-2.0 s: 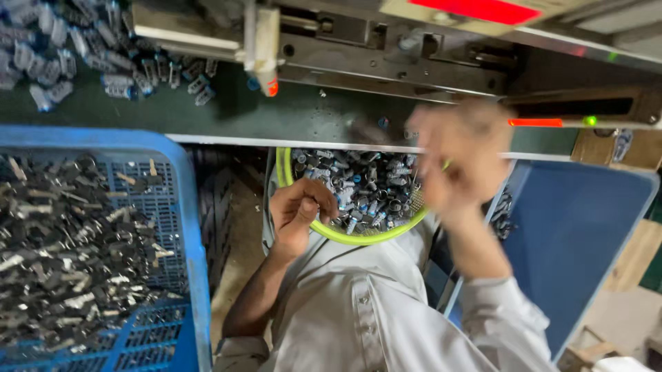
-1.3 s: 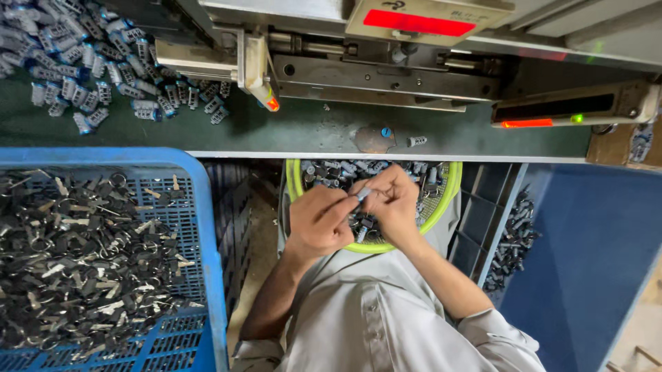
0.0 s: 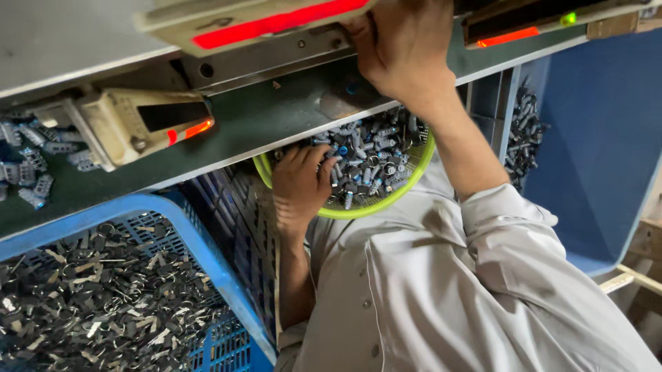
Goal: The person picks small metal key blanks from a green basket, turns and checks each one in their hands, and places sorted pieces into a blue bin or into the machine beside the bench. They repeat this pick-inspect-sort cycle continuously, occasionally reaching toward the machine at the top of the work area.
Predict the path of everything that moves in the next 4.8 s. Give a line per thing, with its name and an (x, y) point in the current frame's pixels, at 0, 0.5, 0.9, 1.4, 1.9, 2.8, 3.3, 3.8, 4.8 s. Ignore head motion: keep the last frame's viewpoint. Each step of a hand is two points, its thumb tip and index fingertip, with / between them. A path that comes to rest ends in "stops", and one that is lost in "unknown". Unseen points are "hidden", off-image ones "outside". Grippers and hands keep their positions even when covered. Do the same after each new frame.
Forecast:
grey lock cylinder with blue cap: hidden hidden hidden hidden (408, 142) (398, 135) (372, 34) hidden hidden
black-headed keys on a ring: hidden hidden hidden (408, 139) (384, 156) (369, 223) (339, 189) hidden hidden
left hand: (333, 159)/(328, 148) (333, 154)/(328, 146) (389, 146)/(385, 143) (387, 150)/(391, 134) (396, 151)/(390, 143) (381, 200)/(376, 192) (349, 176)/(353, 176) (329, 187)/(341, 191) (356, 204)/(361, 188)
right hand: (348, 12)/(373, 20) (351, 41)/(367, 44) (424, 121)/(427, 119) (410, 143)/(410, 127) (408, 146)/(410, 132) (389, 144)/(401, 125) (398, 40)/(395, 36) (380, 51)/(369, 50) (371, 142)/(381, 128)

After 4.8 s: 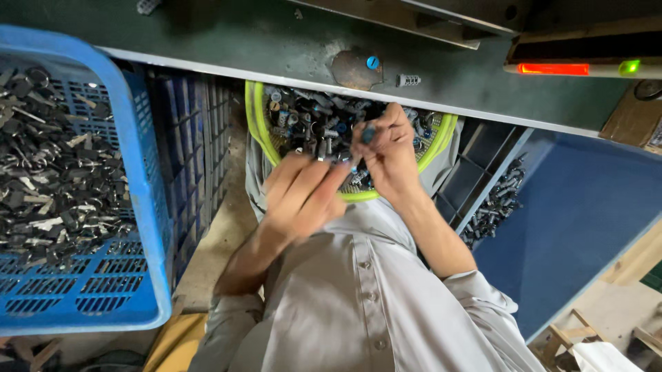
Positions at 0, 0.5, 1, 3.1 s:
left hand: (325, 185)/(337, 169) (329, 166)/(335, 152) (365, 158)/(365, 155) (376, 155)/(383, 150)

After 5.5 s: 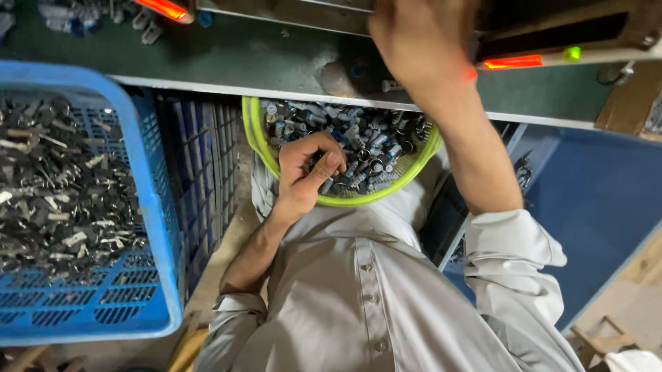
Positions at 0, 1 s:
left hand: (335, 156)/(337, 165) (332, 175)/(340, 157)
right hand: (388, 22)/(381, 16) (369, 143)/(381, 130)

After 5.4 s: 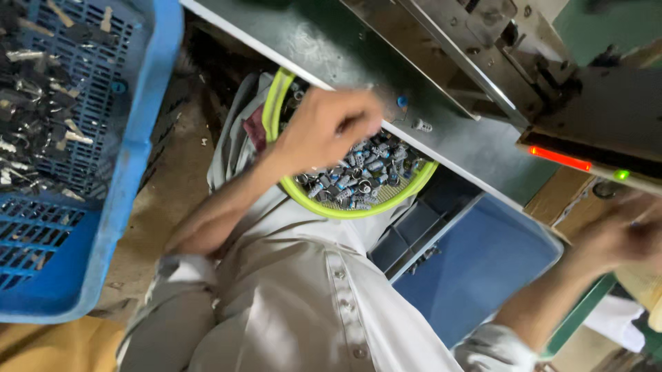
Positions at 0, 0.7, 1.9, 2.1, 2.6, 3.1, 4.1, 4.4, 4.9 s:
grey lock cylinder with blue cap: hidden hidden hidden hidden (356, 168) (467, 54) hidden hidden hidden
grey lock cylinder with blue cap: hidden hidden hidden hidden hidden hidden (356, 165) (351, 163) (475, 66)
black-headed keys on a ring: hidden hidden (336, 157) (343, 173) (349, 167) (305, 151) hidden hidden hidden
left hand: (376, 126)/(373, 122) (337, 189)/(336, 176) (327, 164)/(344, 153) (349, 181)/(365, 167) (334, 185)/(353, 176) (318, 151)/(327, 149) (339, 172)/(342, 158) (329, 169)/(346, 165) (248, 98)/(244, 45)
right hand: (604, 207)/(589, 209) (366, 197)/(366, 189) (364, 180)/(367, 171) (354, 180)/(360, 167) (356, 165)/(373, 166) (476, 79)/(491, 67) (355, 168)/(372, 156) (338, 164)/(361, 156) (468, 72)/(489, 81)

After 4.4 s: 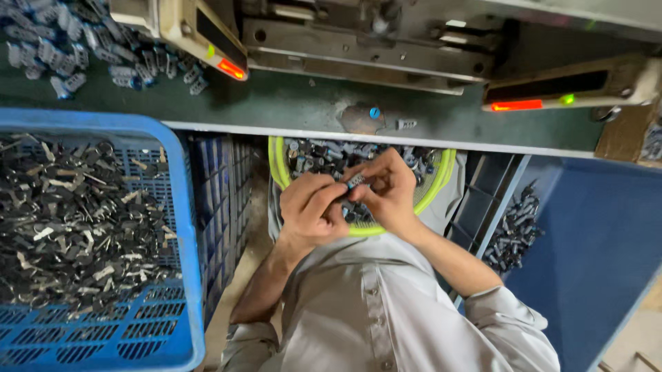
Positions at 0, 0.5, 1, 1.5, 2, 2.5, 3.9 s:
grey lock cylinder with blue cap: (355, 182) (398, 58) (382, 19) hidden hidden hidden hidden
left hand: (335, 195)/(341, 187) (224, 173)/(214, 138) unknown
right hand: (355, 185)/(371, 171) (409, 61)/(421, 62) (411, 83)/(394, 74) (364, 194)/(370, 164) (370, 183)/(379, 180) (357, 184)/(359, 175) (352, 191)/(352, 182)

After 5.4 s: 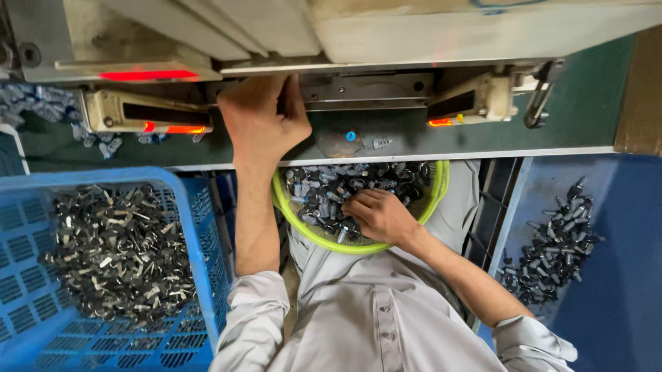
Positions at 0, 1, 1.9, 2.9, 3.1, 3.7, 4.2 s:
left hand: (297, 80)/(294, 80) (302, 77)/(300, 80) (94, 148)/(79, 123) (59, 125)/(96, 135) (98, 155)/(139, 161) (330, 218)/(334, 202) (351, 217)/(347, 212)
right hand: (353, 215)/(346, 209) (354, 217)/(350, 211) (353, 212)/(347, 199) (360, 195)/(355, 178) (338, 181)/(342, 167) (374, 213)/(358, 203) (377, 207)/(370, 201)

